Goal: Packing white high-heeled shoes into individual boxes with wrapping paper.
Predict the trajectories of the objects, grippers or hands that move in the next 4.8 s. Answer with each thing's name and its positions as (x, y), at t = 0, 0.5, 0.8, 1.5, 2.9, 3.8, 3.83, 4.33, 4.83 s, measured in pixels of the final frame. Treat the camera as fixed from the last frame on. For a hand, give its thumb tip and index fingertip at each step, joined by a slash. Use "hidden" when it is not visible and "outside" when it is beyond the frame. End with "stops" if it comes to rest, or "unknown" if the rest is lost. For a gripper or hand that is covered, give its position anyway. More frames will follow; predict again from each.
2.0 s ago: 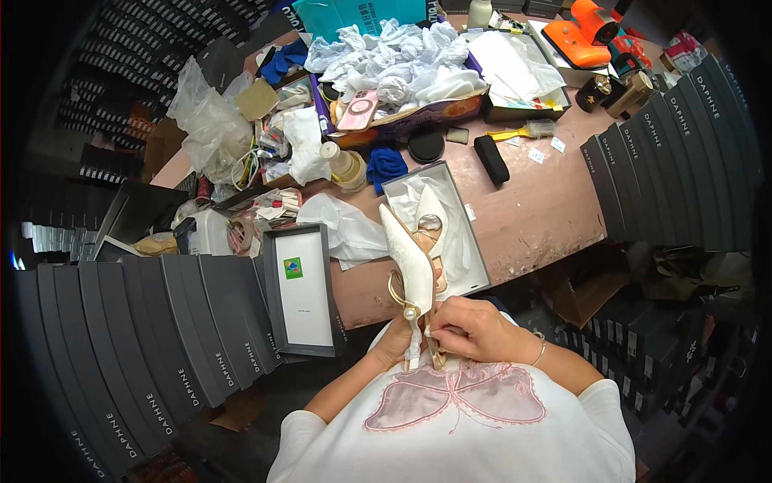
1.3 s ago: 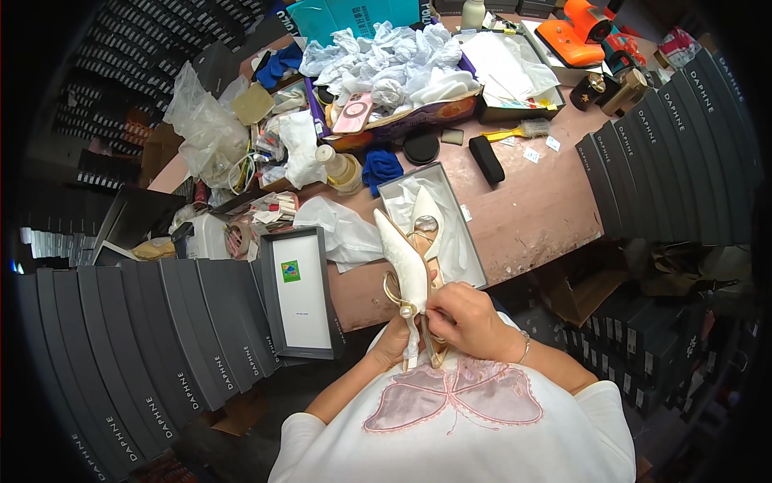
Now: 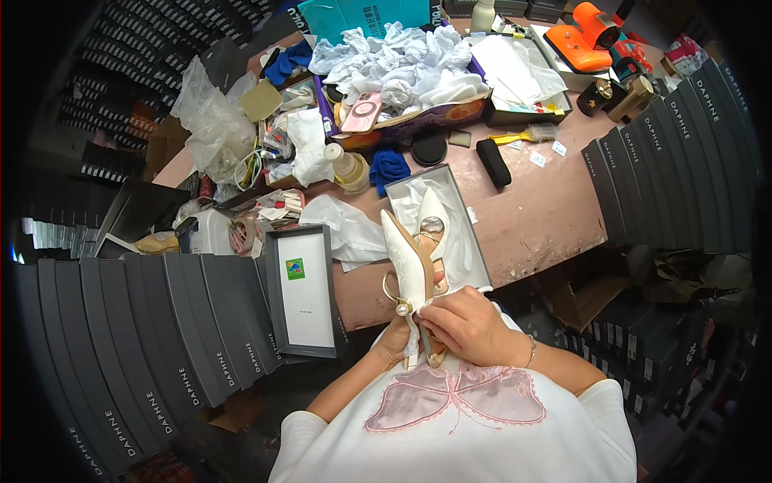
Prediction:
right hand: (432, 327)/(428, 316) (432, 325)/(429, 317) (435, 324)/(433, 314) (434, 327)/(433, 319) (436, 332)/(431, 322) (437, 329)/(425, 316) (438, 330)/(425, 317) (440, 342)/(425, 330) (441, 341)/(425, 325)

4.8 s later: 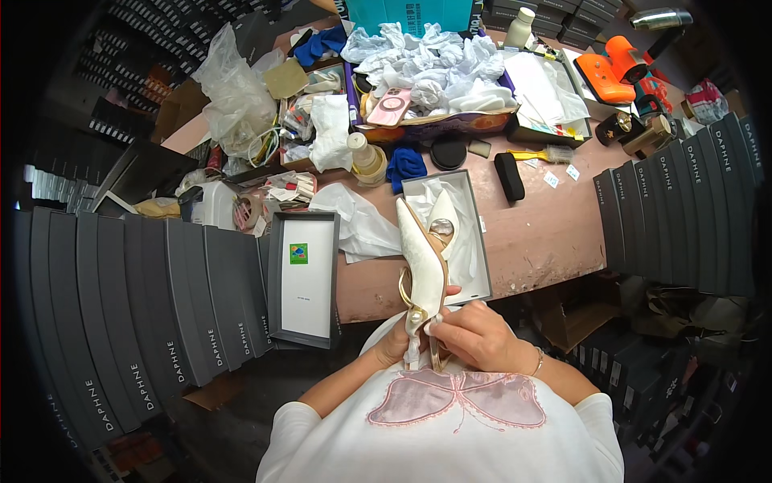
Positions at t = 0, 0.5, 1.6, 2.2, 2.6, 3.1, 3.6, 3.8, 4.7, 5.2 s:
small white wiping cloth: (433, 322) (431, 323) (427, 359) (431, 322) (422, 331) (424, 321) (423, 325) stops
left hand: (420, 318)/(452, 292) (418, 316)/(451, 290) (427, 332)/(437, 280) (428, 335)/(429, 295) (421, 339)/(420, 301) stops
right hand: (446, 344)/(434, 326) (443, 334)/(434, 322) (438, 362)/(432, 355) (442, 339)/(435, 324) (436, 351)/(425, 335) (437, 343)/(425, 325) (438, 345)/(426, 329) stops

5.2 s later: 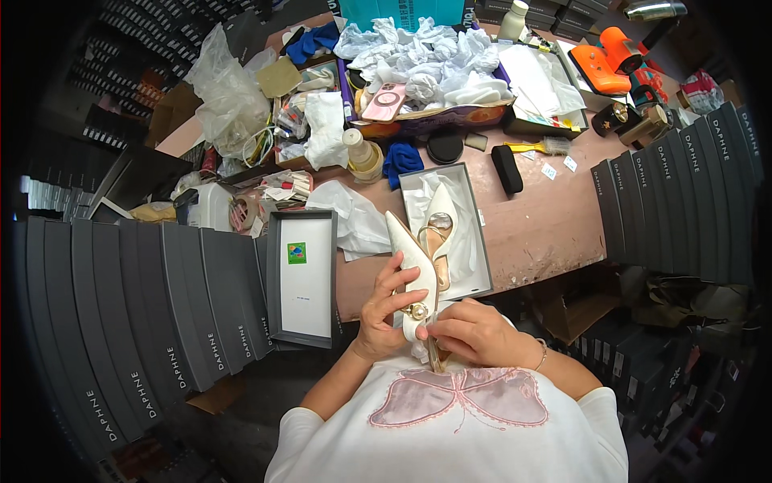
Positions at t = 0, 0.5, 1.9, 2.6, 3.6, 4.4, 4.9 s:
white high-heeled slingback shoe: hidden (419, 281) (373, 250) stops
white high-heeled slingback shoe: (439, 232) (439, 232) (444, 231) (448, 236) (435, 269) (436, 298) (438, 308)
small white wiping cloth: (429, 325) (434, 324) (498, 274) (475, 295) (489, 300) (462, 271) (447, 276)
right hand: (444, 343)/(431, 327) (444, 339)/(436, 326) (501, 270)/(498, 264) (475, 291)/(471, 285) (500, 252)/(477, 251) (464, 282)/(464, 273) (454, 281)/(452, 276)

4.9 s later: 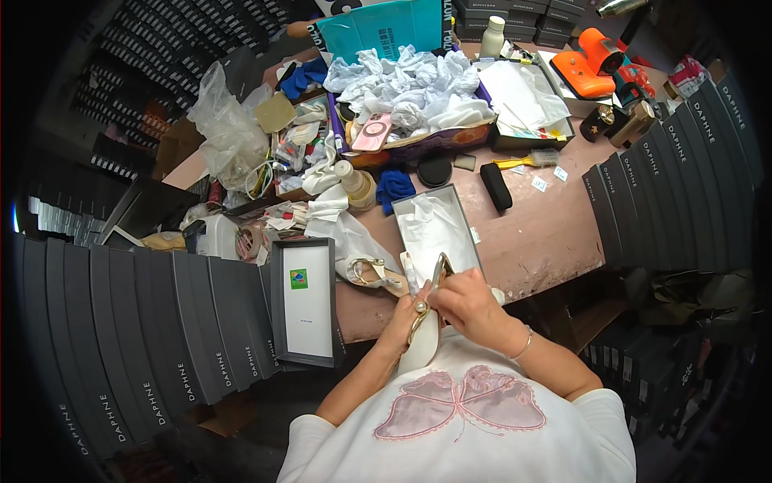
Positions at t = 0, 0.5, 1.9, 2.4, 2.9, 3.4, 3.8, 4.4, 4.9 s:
white high-heeled slingback shoe: (423, 324) (424, 326) (417, 326) (417, 327) (418, 327) (438, 319) (448, 315) (394, 272) (374, 276)
small white wiping cloth: (434, 293) (466, 301) (436, 281) (455, 300) (485, 283) (482, 275) (478, 221) stops
left hand: (422, 284)/(439, 307) (424, 282)/(445, 298) (420, 283)/(437, 302) (419, 282)/(439, 298) (419, 283)/(448, 295) (438, 281)/(462, 291) (439, 269)/(469, 284) (372, 275)/(403, 259) (375, 265)/(409, 244)
right hand: (441, 298)/(437, 294) (457, 254)/(457, 250) (438, 292)/(439, 288) (449, 266)/(450, 262) (486, 253)/(486, 249) (473, 228)/(472, 220) (466, 242)/(451, 241) (450, 337)/(437, 315) (464, 285)/(461, 281)

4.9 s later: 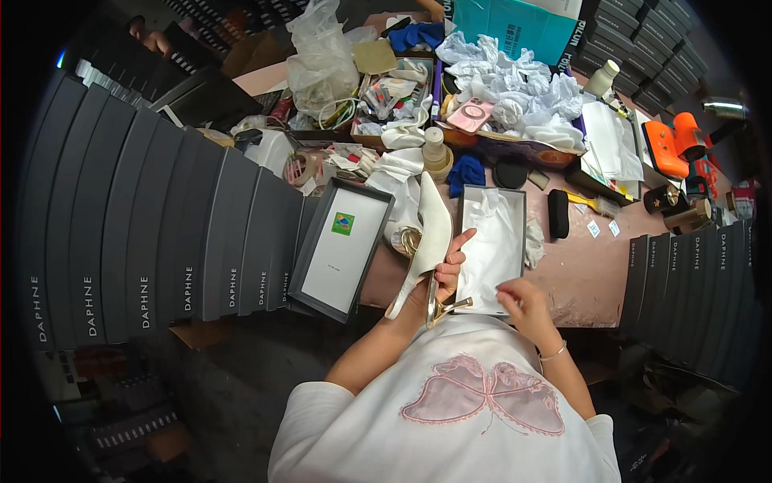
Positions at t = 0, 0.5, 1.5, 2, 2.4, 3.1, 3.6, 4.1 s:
white high-heeled slingback shoe: (428, 249) (436, 254) (490, 246) (494, 247) (576, 252) (504, 301) (464, 324) hidden
small white wiping cloth: (533, 243) (538, 228) (542, 222) stops
white translucent wrapping bag: (491, 249) (491, 249) (491, 249) (491, 249) (491, 253) (499, 267) (484, 271) (547, 312)
left hand: (435, 239)/(472, 232) (438, 245)/(481, 240) (498, 251)/(532, 253) (486, 269)/(495, 265) (491, 210)/(486, 210) (481, 318)/(473, 321) (455, 286)/(461, 276) (538, 376)/(555, 371)
right hand: (504, 293)/(502, 288) (529, 241)/(531, 235) (496, 331)/(499, 320) (498, 310)/(516, 266) (581, 289)/(566, 268) (517, 336)/(521, 296) (474, 354)/(474, 316) (520, 325)/(525, 300)

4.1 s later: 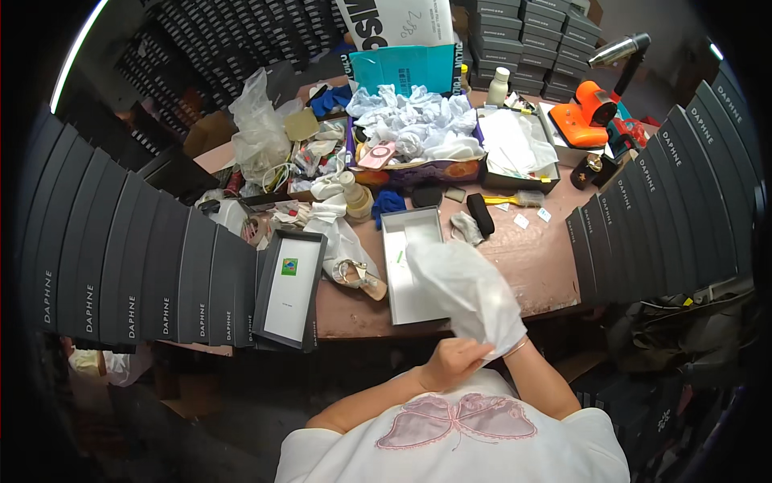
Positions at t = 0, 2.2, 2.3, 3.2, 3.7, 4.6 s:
white high-heeled slingback shoe: (355, 275) (363, 278) (360, 273) (440, 268) (452, 288) (438, 287)
white translucent wrapping bag: (472, 293) (408, 288) stops
white translucent wrapping bag: (340, 245) (340, 245) (340, 245) (359, 235) (390, 240) (388, 222)
left hand: (484, 356)/(496, 345) (378, 297)/(386, 290) (378, 299)/(385, 292) (394, 236)/(393, 233) (405, 277)/(404, 270) (397, 247)/(398, 226)
right hand: (450, 312)/(448, 288) (382, 312)/(374, 277) (388, 310)/(379, 275) (481, 305)/(457, 291) (490, 305)/(464, 296) (467, 304)/(447, 293)

